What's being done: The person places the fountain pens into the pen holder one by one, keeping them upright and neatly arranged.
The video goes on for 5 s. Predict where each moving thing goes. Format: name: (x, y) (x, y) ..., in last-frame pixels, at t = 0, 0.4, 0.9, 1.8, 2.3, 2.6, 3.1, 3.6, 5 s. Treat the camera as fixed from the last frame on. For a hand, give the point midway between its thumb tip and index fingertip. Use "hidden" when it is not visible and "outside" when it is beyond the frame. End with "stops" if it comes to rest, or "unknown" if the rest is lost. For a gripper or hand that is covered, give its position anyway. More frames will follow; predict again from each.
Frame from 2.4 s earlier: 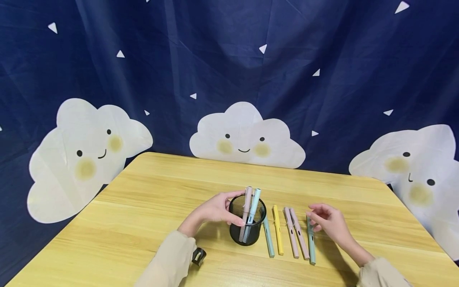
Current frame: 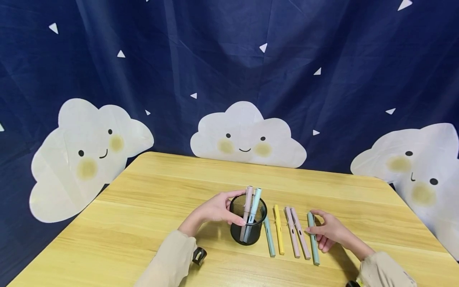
gray-green fountain pen: (313, 238) (314, 240) (315, 240) (315, 239) (314, 237) (316, 236) (315, 231) (312, 225) (300, 210)
right hand: (307, 221) (307, 222) (307, 222) (308, 221) (308, 220) (309, 219) (312, 215) (312, 208) (298, 197)

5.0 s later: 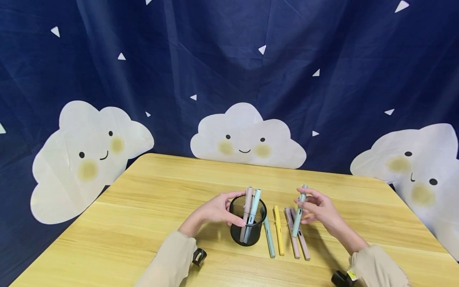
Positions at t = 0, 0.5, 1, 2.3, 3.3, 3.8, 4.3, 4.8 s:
gray-green fountain pen: (299, 210) (292, 203) (286, 196) (275, 189) (265, 196) (263, 201) (260, 206) (258, 210)
right hand: (297, 198) (295, 189) (290, 180) (283, 173) (269, 178) (265, 182) (262, 187) (261, 191)

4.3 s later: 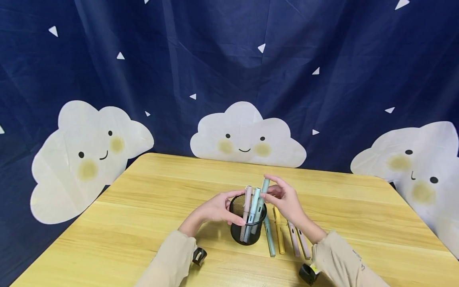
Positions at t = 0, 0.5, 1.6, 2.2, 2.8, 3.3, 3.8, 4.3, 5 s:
gray-green fountain pen: (260, 205) (258, 209) (257, 214) stops
right hand: (262, 186) (260, 190) (261, 192) (268, 191) (278, 192) (283, 195) (287, 200) (290, 205) (290, 209)

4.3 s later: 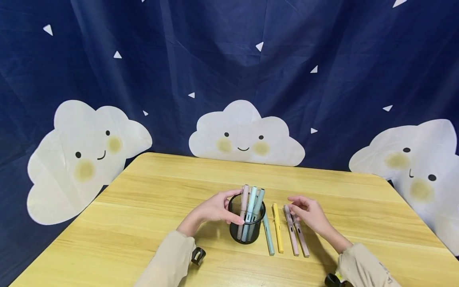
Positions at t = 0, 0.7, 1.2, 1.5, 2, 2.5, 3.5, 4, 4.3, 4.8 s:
right hand: (289, 204) (289, 207) (293, 212) (294, 214) (293, 212) (292, 214) (291, 217) stops

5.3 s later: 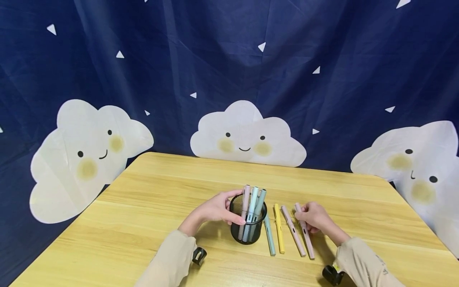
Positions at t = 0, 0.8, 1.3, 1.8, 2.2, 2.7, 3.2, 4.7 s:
pale pink fountain pen: (305, 231) (303, 227) (304, 224) (302, 219) (301, 217) (297, 211) (293, 205) (278, 191)
right hand: (299, 218) (298, 212) (295, 207) (295, 204) (296, 201) (293, 195) (292, 189) (281, 180)

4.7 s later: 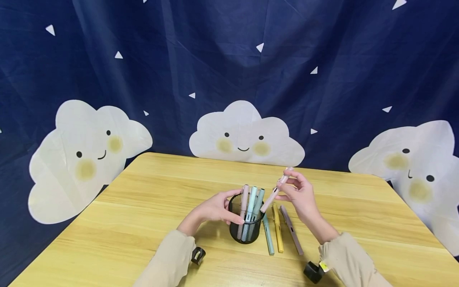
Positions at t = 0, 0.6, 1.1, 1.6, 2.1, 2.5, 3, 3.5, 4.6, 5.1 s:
pale pink fountain pen: (276, 191) (273, 189) (268, 191) (264, 194) (264, 197) (262, 201) (261, 205) (258, 211) stops
right hand: (280, 180) (279, 181) (272, 182) (268, 185) (268, 183) (264, 187) (261, 191) (260, 194) (267, 196) (272, 199)

